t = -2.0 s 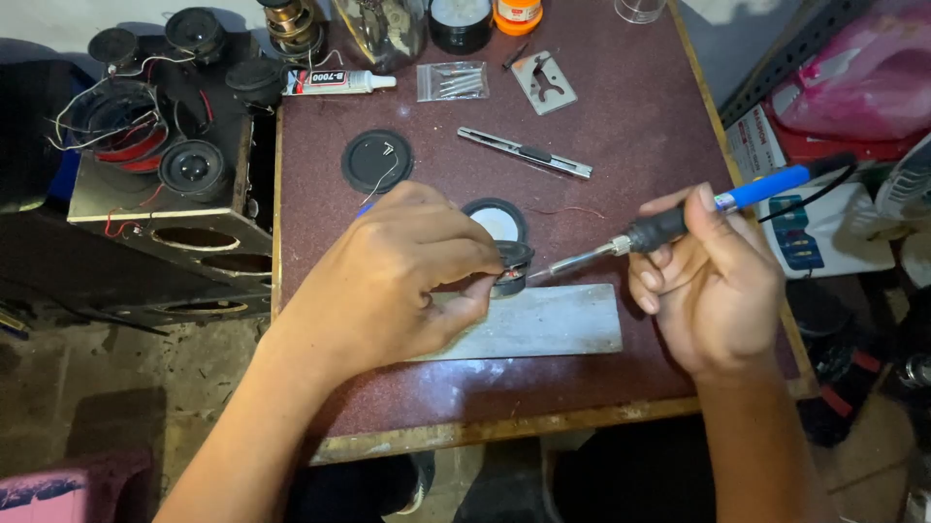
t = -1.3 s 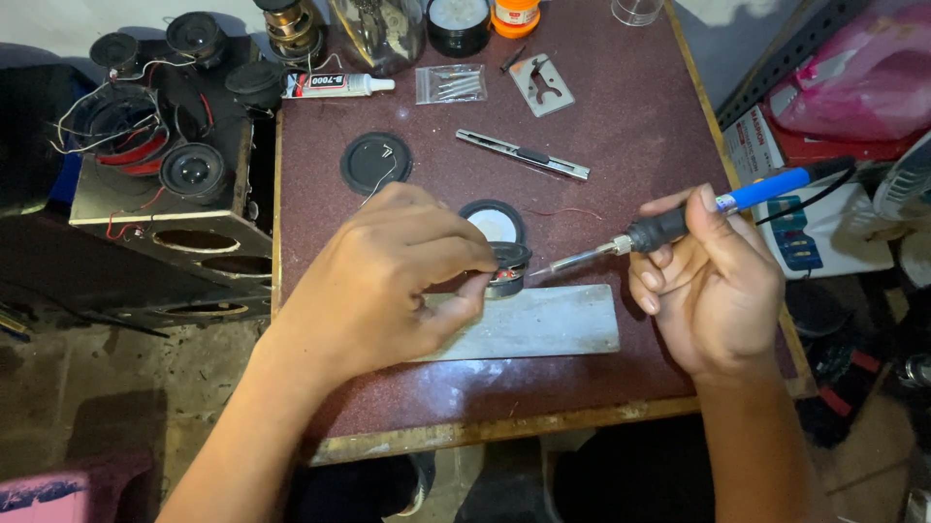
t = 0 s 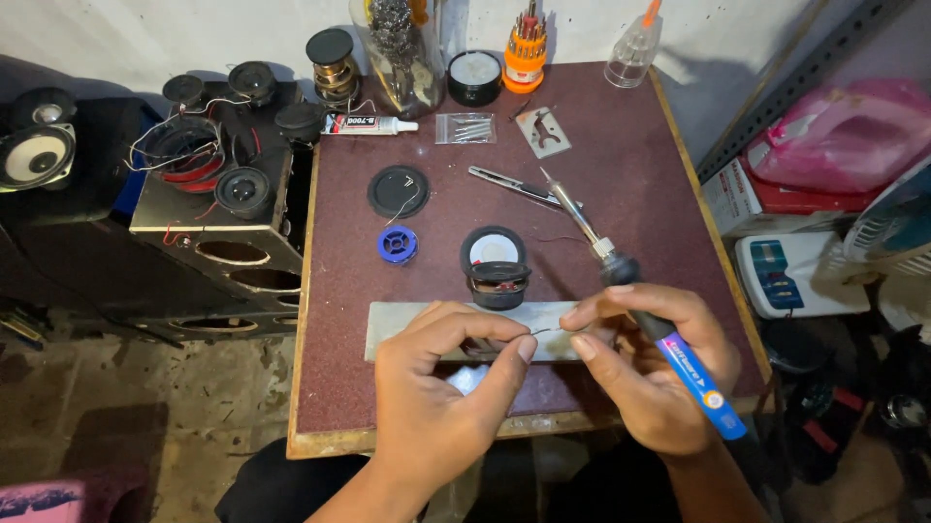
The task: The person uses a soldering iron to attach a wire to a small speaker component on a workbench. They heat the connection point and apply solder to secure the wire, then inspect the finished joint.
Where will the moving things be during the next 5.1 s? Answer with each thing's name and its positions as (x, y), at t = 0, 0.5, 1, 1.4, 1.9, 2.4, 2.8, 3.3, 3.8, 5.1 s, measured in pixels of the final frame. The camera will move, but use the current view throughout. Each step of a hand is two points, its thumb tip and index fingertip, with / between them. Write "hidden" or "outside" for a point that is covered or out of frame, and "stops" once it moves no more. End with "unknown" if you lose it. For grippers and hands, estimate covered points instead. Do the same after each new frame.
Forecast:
blue-handled soldering iron: (640, 302) (637, 296) (674, 284) (629, 302) (684, 269) (690, 260) (696, 260) (699, 261) (701, 260) (738, 256)
short thin black wire: (532, 334) (552, 356) (516, 334) (540, 343) (513, 337) (489, 332) (476, 332) (476, 332) hidden (477, 346)
left hand: (527, 341)/(526, 344) (557, 365)/(556, 358) (522, 343)/(522, 344) (538, 354)/(541, 353) (424, 240)/(425, 235) (475, 332)/(493, 325) (454, 283)/(451, 286) (410, 222)/(392, 172) (495, 354)/(508, 325) (467, 368)/(478, 347)
right hand: (580, 340)/(617, 297) (579, 342)/(620, 294) (607, 314)/(659, 277) (568, 340)/(606, 310) (621, 287)/(660, 250) (635, 273)/(668, 239) (641, 275)/(677, 238) (645, 273)/(676, 239) (649, 274)/(681, 238) (772, 253)/(708, 225)

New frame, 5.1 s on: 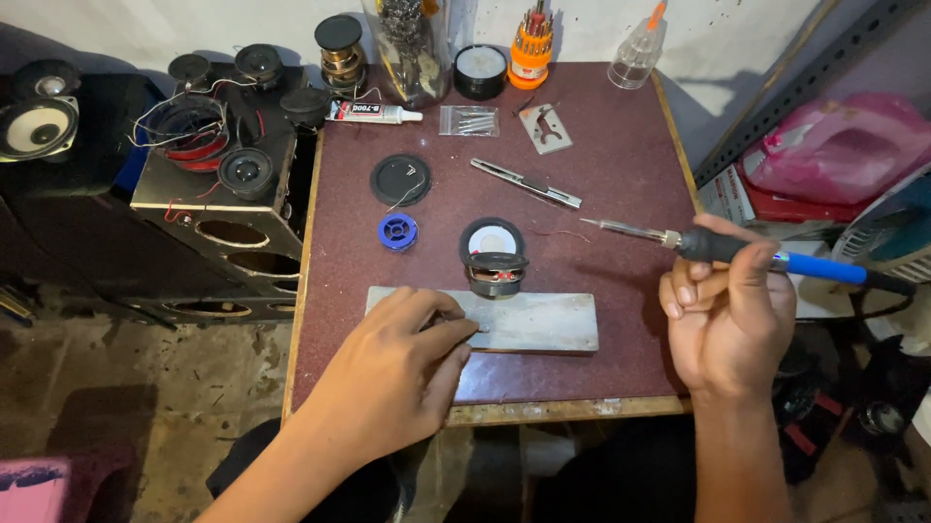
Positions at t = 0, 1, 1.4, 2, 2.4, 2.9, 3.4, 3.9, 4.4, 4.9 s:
blue-handled soldering iron: (730, 251) (644, 302) (623, 312) (641, 295) (682, 257) (666, 258) (661, 262) (679, 257) stops
short thin black wire: (474, 330) (550, 349) (538, 339) (521, 325) (510, 316) (509, 317) (511, 319) (500, 320) (489, 320) (477, 320)
left hand: (464, 350)/(475, 331) (543, 350)/(548, 361) (562, 348)/(565, 357) (501, 335)/(500, 336) (507, 318)/(511, 322) (511, 320)/(511, 319) (513, 321)/(514, 320) (522, 346)/(522, 346) (527, 370)/(537, 377) (490, 320)/(488, 319)
right hand: (762, 248)/(703, 221) (612, 322)/(620, 295) (580, 353)/(601, 309) (607, 305)/(613, 264) (702, 248)/(655, 248) (665, 244)/(629, 258) (656, 245)/(625, 262) (684, 238)/(647, 250) stops

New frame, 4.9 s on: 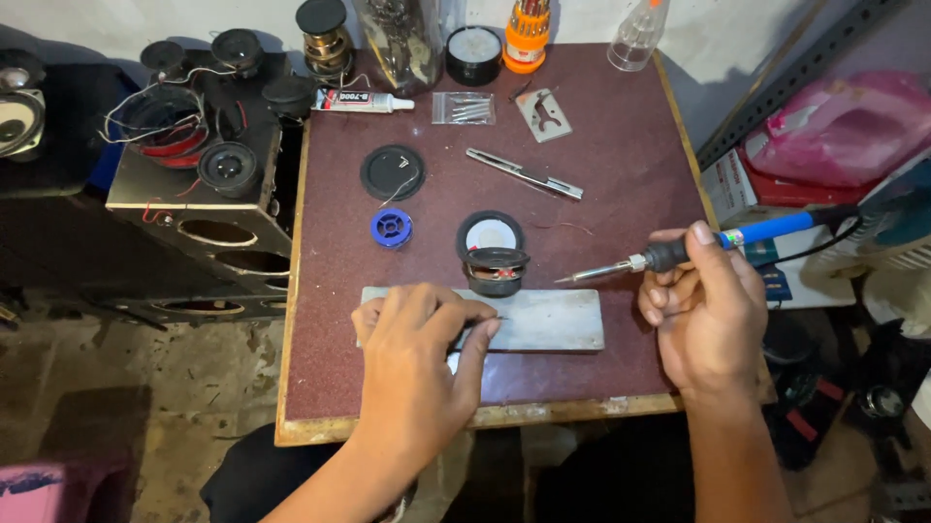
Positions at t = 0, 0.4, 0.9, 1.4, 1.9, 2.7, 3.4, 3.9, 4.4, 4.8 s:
blue-handled soldering iron: (688, 248) (687, 248) (690, 250) (689, 249) (698, 248) (642, 292) (640, 313) (728, 263) (745, 269) (741, 268)
short thin black wire: (477, 323) (462, 323) (462, 323) (462, 323) (462, 323) (542, 336) (558, 348) hidden hidden hidden
blue spool of solder wire: (390, 227) (390, 227) (395, 227) (372, 262) (379, 253) stops
left hand: (491, 321)/(488, 320) (405, 215)/(395, 187) (373, 177)/(387, 189) (359, 271)/(389, 243) (406, 312)/(410, 306) (544, 341)/(545, 337) (553, 353)/(549, 356) (510, 124)/(481, 156) (483, 46)/(490, 42) (460, 37)/(474, 51)
right hand: (696, 230)/(656, 242) (699, 230)/(656, 241) (700, 228)/(658, 242) (701, 230)/(658, 242) (710, 228)/(668, 239) (574, 338)/(620, 284) (582, 344)/(618, 318) (658, 293)/(713, 252) (676, 308)/(722, 264) (675, 306)/(719, 263)

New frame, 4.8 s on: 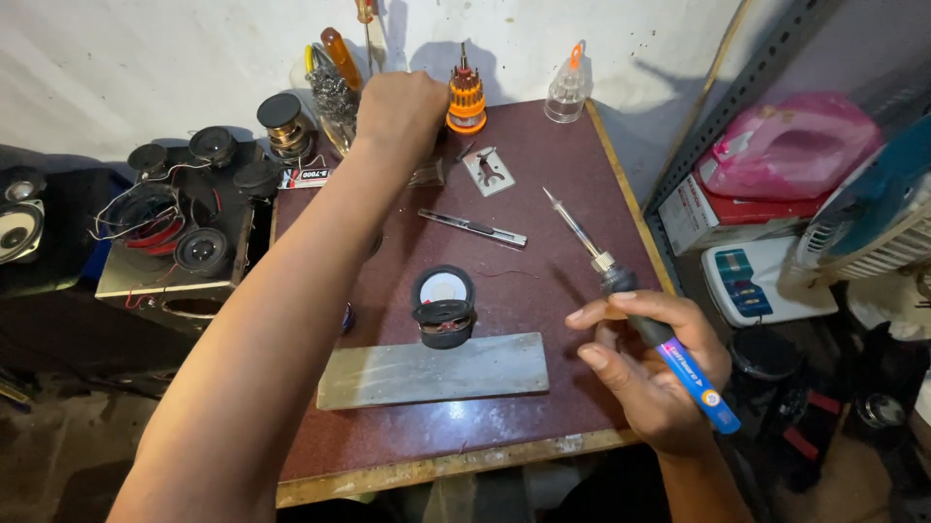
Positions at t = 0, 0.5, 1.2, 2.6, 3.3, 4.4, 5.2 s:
blue-handled soldering iron: (639, 308) (647, 303) (639, 293) (640, 296) (595, 437) (567, 452) (555, 448)
left hand: (405, 112)/(420, 122) (394, 116)/(403, 121) (427, 374)/(426, 368) (347, 328)/(339, 332) (420, 385)/(419, 379) (427, 397)/(426, 394) (431, 394)/(430, 390)
right hand: (587, 347)/(619, 305) (596, 345)/(630, 298) (603, 329)/(626, 285) (652, 310)/(636, 273) (574, 440)/(587, 414) (546, 449)/(557, 425) (532, 449)/(545, 426)

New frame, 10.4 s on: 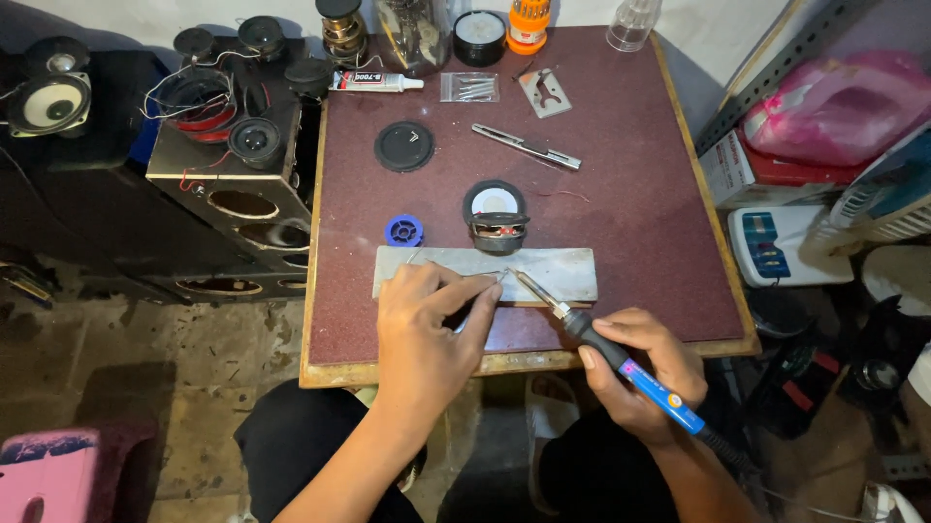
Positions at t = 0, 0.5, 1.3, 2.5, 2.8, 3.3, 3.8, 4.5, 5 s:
blue-handled soldering iron: (607, 349) (604, 351) (600, 350) (628, 345) (617, 351) (609, 350) stops
right hand: (586, 345)/(601, 326) (581, 347)/(596, 330) (581, 347)/(592, 328) (609, 342)/(622, 324) (595, 349)/(610, 327) (590, 346)/(603, 327) stops

